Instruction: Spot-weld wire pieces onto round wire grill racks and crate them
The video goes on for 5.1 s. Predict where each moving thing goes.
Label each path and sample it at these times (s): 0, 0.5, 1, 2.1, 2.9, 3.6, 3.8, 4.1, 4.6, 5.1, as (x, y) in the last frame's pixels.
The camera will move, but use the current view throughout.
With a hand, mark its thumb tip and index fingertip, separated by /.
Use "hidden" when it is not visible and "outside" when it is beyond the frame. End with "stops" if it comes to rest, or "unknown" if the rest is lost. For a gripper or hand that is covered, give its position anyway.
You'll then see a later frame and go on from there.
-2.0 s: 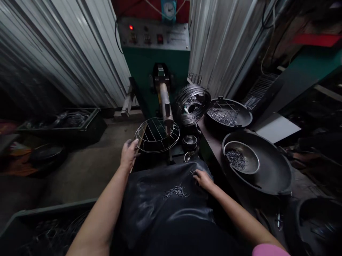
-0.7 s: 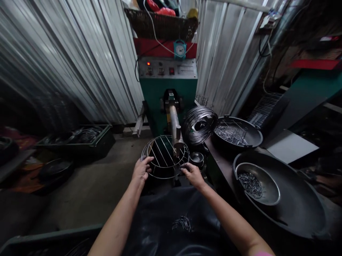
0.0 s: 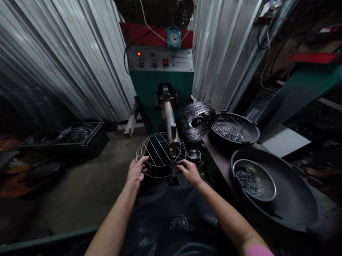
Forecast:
round wire grill rack: (161, 154) (161, 155) (161, 156) (157, 161) (161, 160) (162, 159) (161, 158) (161, 155) stops
left hand: (150, 157)/(143, 158) (149, 155)/(142, 159) (150, 157)/(144, 162) (144, 165)/(137, 168) (148, 163)/(140, 167) (149, 162)/(142, 165) (148, 160)/(141, 164) (148, 159)/(141, 162) stops
right hand: (178, 165)/(177, 166) (176, 162)/(175, 163) (178, 159)/(178, 160) (204, 192)/(202, 190) (183, 168)/(182, 166) (184, 166)/(184, 166) (178, 167)/(177, 167) (177, 167)/(175, 167) (176, 165)/(176, 165) (175, 165)/(175, 164)

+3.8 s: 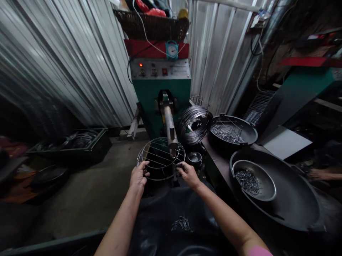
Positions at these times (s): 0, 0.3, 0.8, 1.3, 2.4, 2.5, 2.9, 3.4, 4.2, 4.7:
left hand: (150, 161)/(143, 165) (150, 160)/(143, 163) (149, 159)/(143, 162) (149, 159)/(142, 162) (149, 155)/(144, 158) (149, 155)/(144, 158) (151, 155)/(145, 159) stops
right hand: (177, 167)/(176, 167) (176, 168)/(175, 167) (175, 165)/(176, 165) (175, 165)/(174, 164) (175, 163)/(174, 164) (175, 164)/(174, 164) (176, 162)/(175, 161) (186, 162)/(184, 160) (181, 166)/(178, 165) (174, 165)/(173, 165)

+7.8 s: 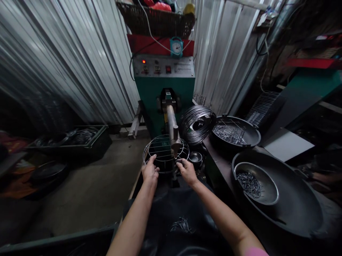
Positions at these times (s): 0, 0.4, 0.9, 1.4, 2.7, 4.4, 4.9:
left hand: (156, 154)/(150, 162) (154, 155)/(151, 162) (127, 202)/(131, 197) (128, 204)/(129, 199) (132, 205)/(131, 198) unknown
right hand: (177, 163)/(175, 163) (178, 164)/(176, 163) (189, 229)/(189, 222) (192, 244)/(191, 240) (188, 236)/(183, 235) unknown

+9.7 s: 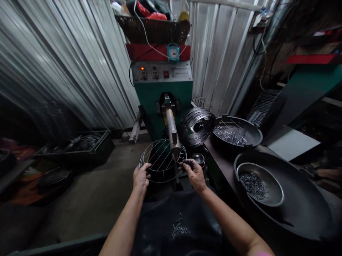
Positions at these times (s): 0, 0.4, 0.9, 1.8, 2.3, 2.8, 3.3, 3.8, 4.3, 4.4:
right hand: (182, 166)/(181, 165) (178, 171)/(177, 171) (179, 168)/(178, 167) (205, 191)/(200, 186) (207, 192)/(205, 187) (196, 187)/(195, 189) (197, 213)/(199, 211) (187, 174)/(186, 172) (179, 173)/(178, 172) (179, 173)/(178, 172)

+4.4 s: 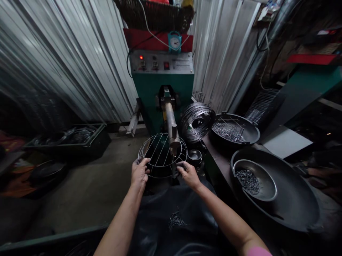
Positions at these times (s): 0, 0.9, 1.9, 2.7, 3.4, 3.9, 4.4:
round wire grill rack: (163, 155) (162, 154) (163, 156) (161, 163) (157, 163) (160, 161) (160, 158)
left hand: (149, 158)/(144, 159) (151, 155)/(146, 158) (149, 151)/(145, 153) (145, 166)/(140, 169) (143, 168)/(136, 171) (146, 166)/(139, 166) (146, 161)/(139, 162)
right hand: (177, 167)/(176, 167) (183, 162)/(181, 160) (202, 200)/(200, 197) (198, 198)/(198, 197) (200, 197)/(201, 196) (191, 174)/(189, 172) (177, 171)/(175, 171)

